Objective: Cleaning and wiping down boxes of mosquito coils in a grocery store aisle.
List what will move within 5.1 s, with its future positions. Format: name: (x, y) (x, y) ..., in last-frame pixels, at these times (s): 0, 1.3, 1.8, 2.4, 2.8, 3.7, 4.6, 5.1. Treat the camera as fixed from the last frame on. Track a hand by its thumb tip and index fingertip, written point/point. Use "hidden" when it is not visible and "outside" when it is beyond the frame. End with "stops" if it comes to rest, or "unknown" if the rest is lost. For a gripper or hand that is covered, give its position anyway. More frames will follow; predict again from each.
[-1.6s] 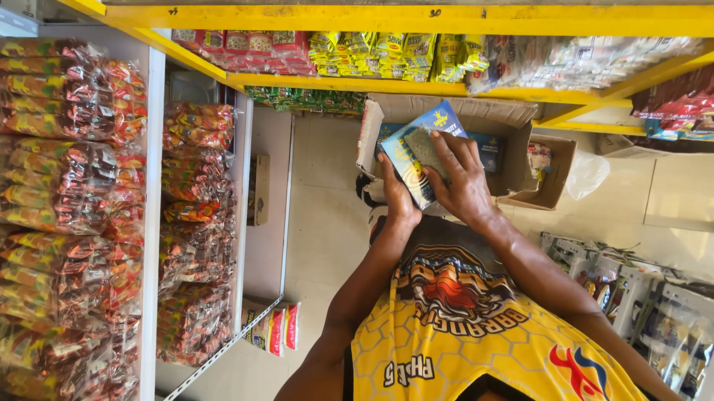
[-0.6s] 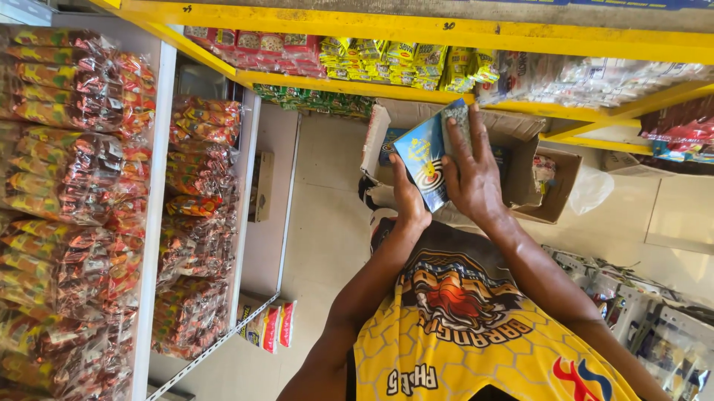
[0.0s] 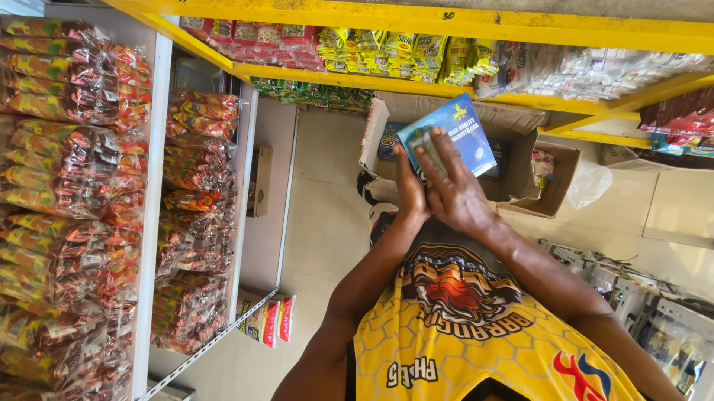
blue mosquito coil box: (446, 143) (448, 153) (442, 149) (436, 133) (433, 134) (437, 135) (444, 144) (449, 140)
gray-green cleaning sponge: (425, 153) (464, 130) (456, 129) (424, 163) (450, 154) (455, 129) (435, 139) (428, 153)
left hand: (394, 144)/(413, 135) (401, 144)/(428, 139) (394, 146)/(417, 137) (376, 145)/(401, 131) (374, 139)/(400, 125) (379, 141)/(401, 126) (386, 144)/(410, 129) (392, 141)/(414, 130)
right hand: (436, 183)/(415, 149) (452, 149)/(447, 120) (448, 148)/(439, 119) (423, 180)/(413, 160) (441, 163)/(434, 149) (447, 155)/(443, 136) (431, 151)/(421, 130) (423, 169)/(414, 149)

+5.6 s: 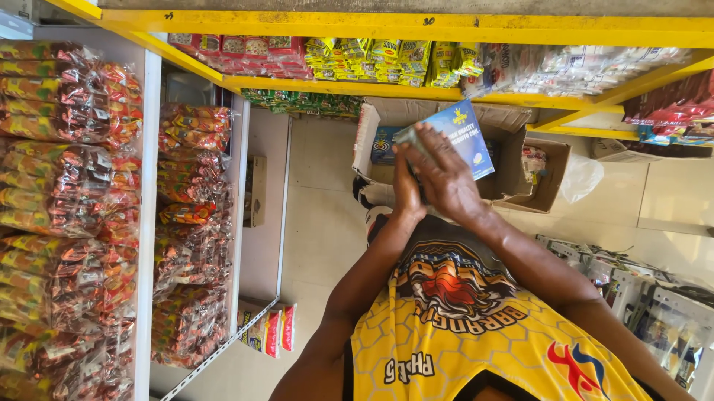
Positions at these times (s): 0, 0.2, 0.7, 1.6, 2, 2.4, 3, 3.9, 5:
blue mosquito coil box: (445, 147) (439, 154) (438, 152) (432, 148) (429, 141) (439, 144) (450, 161) (422, 135) (439, 144)
gray-green cleaning sponge: (417, 148) (461, 115) (469, 112) (416, 152) (408, 158) (440, 133) (419, 142) (450, 120) (415, 145)
left hand: (393, 143)/(417, 138) (392, 145)/(414, 135) (389, 147)/(414, 140) (375, 152)/(398, 136) (377, 151)/(398, 137) (388, 143)/(414, 133) (406, 145)/(428, 148) (370, 137)/(393, 127) (395, 136)/(425, 136)
right hand: (412, 165)/(403, 144) (449, 126)/(446, 99) (459, 123)/(455, 99) (410, 173)/(402, 148) (402, 182)/(394, 155) (425, 154)/(419, 126) (413, 162)/(402, 137) (442, 133)/(435, 105) (412, 167)/(404, 139)

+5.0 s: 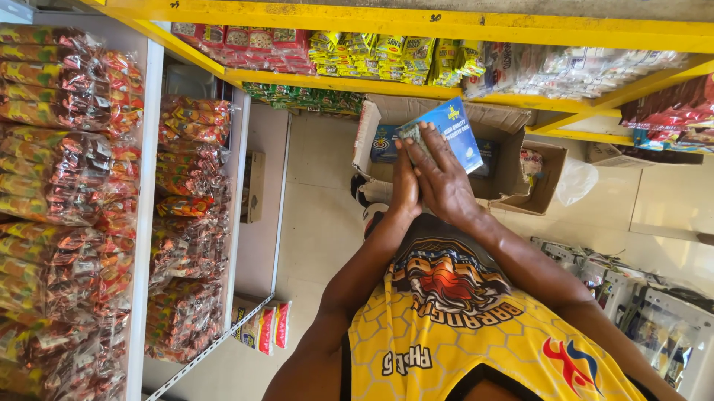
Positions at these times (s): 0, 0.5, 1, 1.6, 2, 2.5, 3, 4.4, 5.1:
blue mosquito coil box: (440, 145) (420, 132) (427, 145) (432, 146) (444, 146) (436, 139) (422, 138) (422, 142) (436, 152)
gray-green cleaning sponge: (416, 146) (435, 143) (460, 122) (458, 120) (423, 147) (418, 149) (413, 154) (436, 134) (424, 136)
left hand: (396, 136)/(426, 137) (367, 138)/(400, 128) (379, 146)/(401, 134) (381, 141)/(410, 132) (391, 135)/(418, 136) (382, 138)/(401, 128) (369, 146)/(390, 131) (373, 146)/(387, 132) (383, 143)/(412, 141)
right hand: (412, 168)/(406, 140) (428, 162)/(423, 135) (446, 134)/(448, 106) (443, 137)/(445, 106) (419, 165)/(413, 139) (412, 169)/(405, 143) (413, 172)/(402, 148) (432, 150)/(423, 124) (421, 152)/(410, 127)

